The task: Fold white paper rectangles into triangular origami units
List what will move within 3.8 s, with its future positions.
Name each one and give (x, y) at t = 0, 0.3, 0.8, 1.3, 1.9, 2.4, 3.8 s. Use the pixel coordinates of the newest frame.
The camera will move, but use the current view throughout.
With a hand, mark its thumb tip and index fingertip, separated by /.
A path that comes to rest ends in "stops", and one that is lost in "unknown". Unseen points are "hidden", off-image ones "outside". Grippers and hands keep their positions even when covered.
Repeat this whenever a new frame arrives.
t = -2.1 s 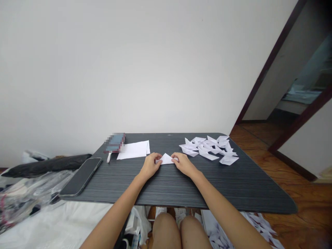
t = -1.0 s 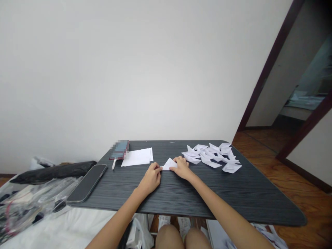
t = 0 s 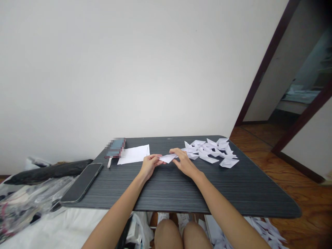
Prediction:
white folded paper origami boat: (168, 158) (166, 158) (169, 162) (167, 152) (167, 157) (166, 159) (170, 147)
left hand: (160, 157)/(162, 156) (159, 157)/(161, 156) (161, 159)/(163, 157) (159, 156)/(161, 156) (157, 160)/(158, 161) (157, 166)/(160, 163) (168, 152)/(168, 155)
right hand: (174, 160)/(169, 153) (177, 155)/(172, 152) (177, 159)/(176, 157) (177, 153)/(177, 154) (176, 158)/(176, 160) (177, 163)/(174, 165) (170, 151)/(169, 154)

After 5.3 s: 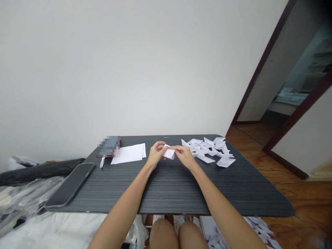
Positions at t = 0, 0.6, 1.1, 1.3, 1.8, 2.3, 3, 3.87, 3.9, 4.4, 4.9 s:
white folded paper origami boat: (169, 153) (173, 154) (171, 159) (171, 159) (171, 152) (170, 154) (167, 154) (169, 153) (169, 153) (164, 164) (163, 167)
left hand: (168, 147)/(166, 144) (170, 150)/(169, 149) (171, 151)/(170, 153) (170, 151)/(171, 152) (170, 149)/(170, 154) (172, 151)/(172, 153) (170, 149)/(167, 155) (171, 155)/(171, 158) (171, 155)/(170, 157) (162, 162)/(163, 163) (161, 171)/(164, 167)
right hand: (174, 150)/(168, 146) (175, 150)/(171, 148) (173, 152)/(170, 153) (172, 150)/(171, 155) (173, 149)/(174, 152) (173, 149)/(173, 154) (170, 154)/(171, 149) (172, 152)/(173, 147) (172, 153)/(173, 147) (169, 162)/(168, 161) (166, 171)/(163, 169)

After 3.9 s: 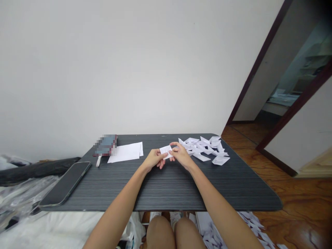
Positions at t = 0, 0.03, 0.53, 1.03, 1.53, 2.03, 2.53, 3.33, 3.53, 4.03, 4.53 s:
white folded paper origami boat: (166, 152) (166, 152) (161, 163) (160, 166) (160, 165) (161, 165) (160, 165) (162, 159) (163, 164) stops
left hand: (168, 153)/(167, 157) (167, 153)/(167, 155) (159, 160)/(160, 161) (158, 170)/(161, 166) (155, 165)/(157, 166) (156, 162)/(155, 164) (152, 162)/(154, 164) (160, 160)/(161, 159) (160, 166)/(161, 168) (159, 163)/(159, 164) (157, 163)/(162, 165)
right hand: (169, 151)/(170, 146) (168, 152)/(170, 146) (166, 161)/(165, 160) (163, 169)/(160, 167) (165, 164)/(164, 166) (165, 162)/(165, 164) (168, 163)/(163, 161) (167, 158)/(166, 161) (168, 165)/(165, 169) (166, 163)/(165, 164) (167, 161)/(164, 158)

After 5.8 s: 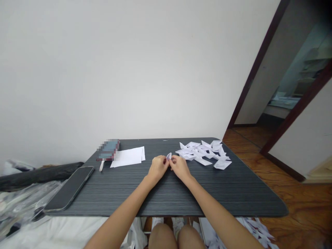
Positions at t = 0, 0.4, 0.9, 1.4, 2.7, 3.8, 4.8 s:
left hand: (167, 160)/(168, 164) (170, 156)/(171, 155) (167, 155)/(169, 154) (171, 158)/(169, 156) (170, 160)/(173, 158) (171, 168)/(173, 159) (170, 160)/(170, 159)
right hand: (169, 159)/(168, 161) (172, 156)/(170, 157) (173, 155)/(170, 154) (171, 158)/(170, 154) (170, 157)/(168, 159) (176, 163)/(173, 163) (175, 160)/(175, 160)

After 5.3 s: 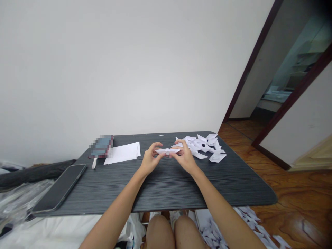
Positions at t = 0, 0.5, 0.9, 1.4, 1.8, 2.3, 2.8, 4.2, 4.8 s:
white folded paper origami boat: (168, 151) (166, 156) (164, 158) (166, 158) (167, 154) (165, 154) (173, 150) (185, 151) (185, 151)
white rectangular paper sheet: (122, 154) (122, 154) (122, 154) (122, 154) (122, 154) (122, 154) (119, 154) (121, 153) (159, 150)
left hand: (165, 154)/(163, 146) (166, 154)/(166, 156) (167, 160)/(167, 155) (162, 156)/(166, 152) (160, 152)/(161, 156) (144, 149)/(140, 144) (135, 154)/(131, 153) (129, 153)/(131, 154) (151, 146)/(148, 150)
right hand: (171, 154)/(172, 144) (168, 155)/(166, 156) (168, 156)/(167, 156) (170, 153)/(168, 155) (172, 152)/(167, 151) (173, 151)/(169, 150) (182, 147)/(180, 142) (176, 153)/(174, 153) (166, 153)/(168, 142)

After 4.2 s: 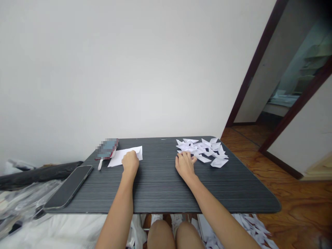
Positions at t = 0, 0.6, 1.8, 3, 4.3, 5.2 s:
white rectangular paper sheet: (125, 156) (161, 153) (168, 162) (165, 167) (166, 165) (163, 162)
left hand: (133, 156)/(134, 156) (153, 149)/(151, 153) (158, 156)/(162, 153) (162, 153)/(164, 153) (161, 153)/(163, 153) (159, 151)/(160, 152)
right hand: (177, 157)/(176, 156) (168, 157)/(170, 146) (176, 155)/(173, 153) (170, 158)/(171, 162) (173, 154)/(173, 156) (167, 165)/(166, 166)

